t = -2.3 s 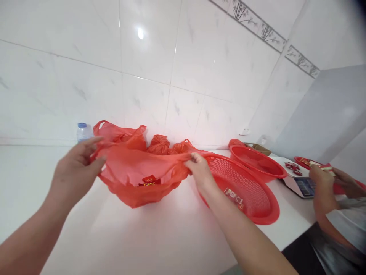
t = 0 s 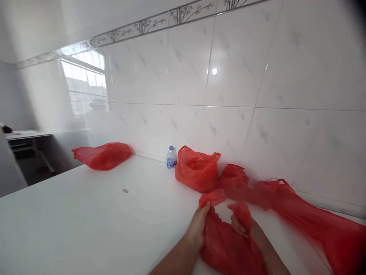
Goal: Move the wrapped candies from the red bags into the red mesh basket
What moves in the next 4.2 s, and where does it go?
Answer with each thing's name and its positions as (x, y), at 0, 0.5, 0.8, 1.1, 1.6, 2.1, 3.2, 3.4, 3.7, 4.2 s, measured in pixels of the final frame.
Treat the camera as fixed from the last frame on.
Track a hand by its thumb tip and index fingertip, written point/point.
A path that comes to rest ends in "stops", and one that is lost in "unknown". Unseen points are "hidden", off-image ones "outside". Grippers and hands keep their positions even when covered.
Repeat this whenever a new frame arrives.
red plastic bag: (229, 243) (232, 251) (235, 254) (232, 251) (232, 252) (239, 253) hidden hidden (135, 195) (135, 195)
red plastic bag: (297, 210) (297, 210) (297, 210) (297, 210) (297, 210) (297, 210) (297, 210) (297, 210) (281, 205) (259, 197)
left hand: (210, 201)/(212, 208) (230, 218)/(224, 206) (227, 222)/(231, 214) (221, 212)/(217, 218) (229, 221)/(225, 225) (226, 232)/(228, 239) unknown
right hand: (234, 211)/(239, 227) (228, 217)/(230, 220) (232, 219)/(230, 220) (241, 213)/(230, 218) (237, 219)/(232, 213) (250, 216)/(246, 211) (274, 212)/(289, 205) (280, 212)/(298, 205) unknown

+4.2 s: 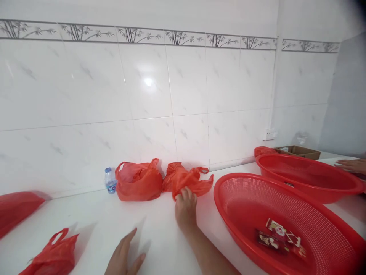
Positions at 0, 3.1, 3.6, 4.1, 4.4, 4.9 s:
red plastic bag: (189, 182) outside outside outside outside outside
bunch of wrapped candies: (276, 236) (276, 236) (283, 248) (255, 209) (203, 237) (177, 258)
small red wrapped candy: (299, 251) (299, 251) (299, 251) (299, 251) (296, 245) (292, 234)
left hand: (139, 252)/(136, 231) (140, 265)/(141, 243) unknown
right hand: (181, 201)/(177, 201) (302, 256)/(296, 252) outside/(283, 250) (262, 230)/(262, 226) (208, 267)/(204, 247) (292, 247)/(297, 243)

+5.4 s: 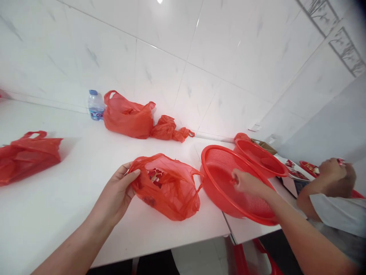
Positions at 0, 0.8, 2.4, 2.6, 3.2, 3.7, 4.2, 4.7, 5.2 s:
red plastic bag: (167, 186) (162, 181) (146, 195) (152, 203) (162, 209) (163, 216) (163, 214) (163, 215) (163, 217)
small red wrapped candy: (234, 180) (171, 182) hidden hidden hidden hidden hidden hidden hidden
left hand: (141, 169)/(140, 163) (133, 168)/(128, 159) (116, 213)/(129, 172) (150, 195)/(153, 176) (150, 169)/(150, 182) (167, 182)/(168, 185) (162, 169)/(167, 179) (165, 178)/(167, 176) (164, 185)/(167, 183)
right hand: (235, 184)/(236, 182) (199, 209)/(199, 198) (177, 187)/(187, 164) (165, 177)/(163, 177) (187, 170)/(168, 180) (164, 175)/(162, 187) (180, 176)/(164, 179) (166, 181)/(167, 174) (167, 187)/(165, 176)

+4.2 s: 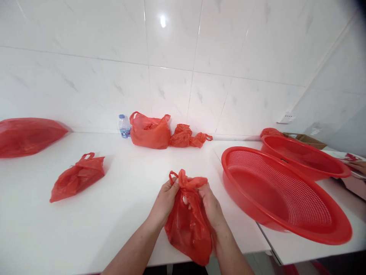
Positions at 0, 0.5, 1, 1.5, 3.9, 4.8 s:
red plastic bag: (189, 222) (189, 223) (189, 225) (184, 209) hidden (82, 176)
left hand: (183, 177)/(188, 187) (186, 186)/(188, 184) (186, 193)/(189, 191) (150, 190)/(156, 187) (165, 184)/(167, 174) (177, 171)/(176, 165)
right hand: (200, 183)/(185, 186) (188, 188)/(189, 182) (190, 195)/(186, 183) (210, 184)/(207, 182) (183, 207)/(188, 187) (184, 191)/(187, 179)

